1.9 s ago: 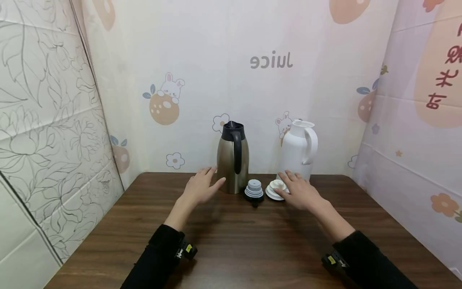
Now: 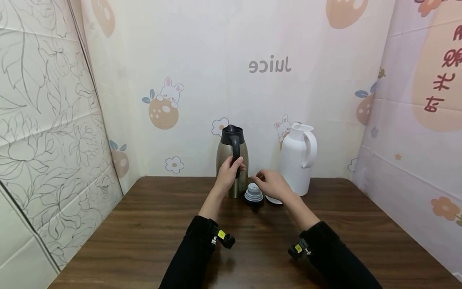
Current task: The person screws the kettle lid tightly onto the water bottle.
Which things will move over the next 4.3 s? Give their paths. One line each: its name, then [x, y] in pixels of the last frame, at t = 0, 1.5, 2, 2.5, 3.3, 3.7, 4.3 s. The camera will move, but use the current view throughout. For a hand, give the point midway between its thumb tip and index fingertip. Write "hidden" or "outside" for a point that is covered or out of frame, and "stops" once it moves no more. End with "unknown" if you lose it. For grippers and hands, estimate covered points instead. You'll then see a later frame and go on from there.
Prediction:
steel thermos kettle with black handle: [232, 164] [226, 166] [225, 167] [224, 172] [225, 179] [226, 186] [226, 194]
left hand: [249, 159] [223, 153] [220, 155] [214, 159] [207, 164] [203, 168] [198, 173]

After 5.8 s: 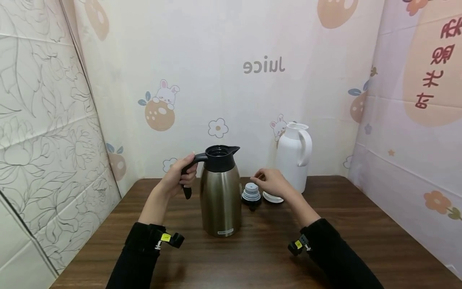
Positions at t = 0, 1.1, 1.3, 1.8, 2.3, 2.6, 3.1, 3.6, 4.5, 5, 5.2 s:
black and gray screw lid: [251, 195] [250, 196] [251, 199] [254, 207] [258, 214] [259, 215] [260, 215] [259, 215] [259, 214] [258, 211] [260, 208]
right hand: [259, 179] [252, 192] [253, 194] [256, 203] [261, 211] stops

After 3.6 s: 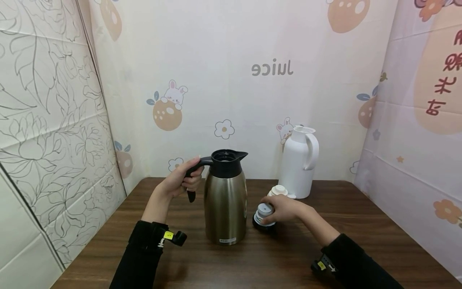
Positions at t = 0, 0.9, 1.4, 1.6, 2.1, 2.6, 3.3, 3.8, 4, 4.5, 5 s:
black and gray screw lid: [264, 217] [264, 216] [263, 213] [265, 210] [267, 208] [267, 206] [271, 195] [270, 192] [271, 190] [277, 187] [278, 184]
right hand: [267, 216] [267, 216] [266, 215] [268, 213] [270, 210] [269, 207] [271, 195] [273, 191] [274, 186] [278, 176] [280, 173]

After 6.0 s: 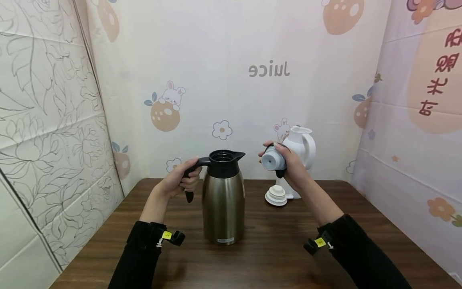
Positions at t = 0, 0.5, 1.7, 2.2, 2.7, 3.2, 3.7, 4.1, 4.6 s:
black and gray screw lid: [274, 159] [268, 142] [237, 138] [225, 144] [222, 150] [221, 151] stops
right hand: [277, 145] [270, 128] [232, 131] [219, 137] [215, 147] [214, 152] stops

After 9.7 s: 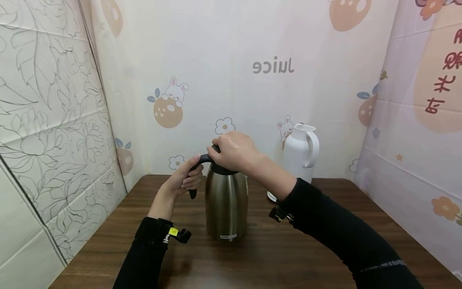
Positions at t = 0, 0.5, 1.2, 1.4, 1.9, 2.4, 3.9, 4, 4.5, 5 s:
right hand: [222, 152] [221, 153] [215, 141] [215, 145] [217, 154] [217, 153] [220, 152] [220, 153] [214, 152] [220, 149]

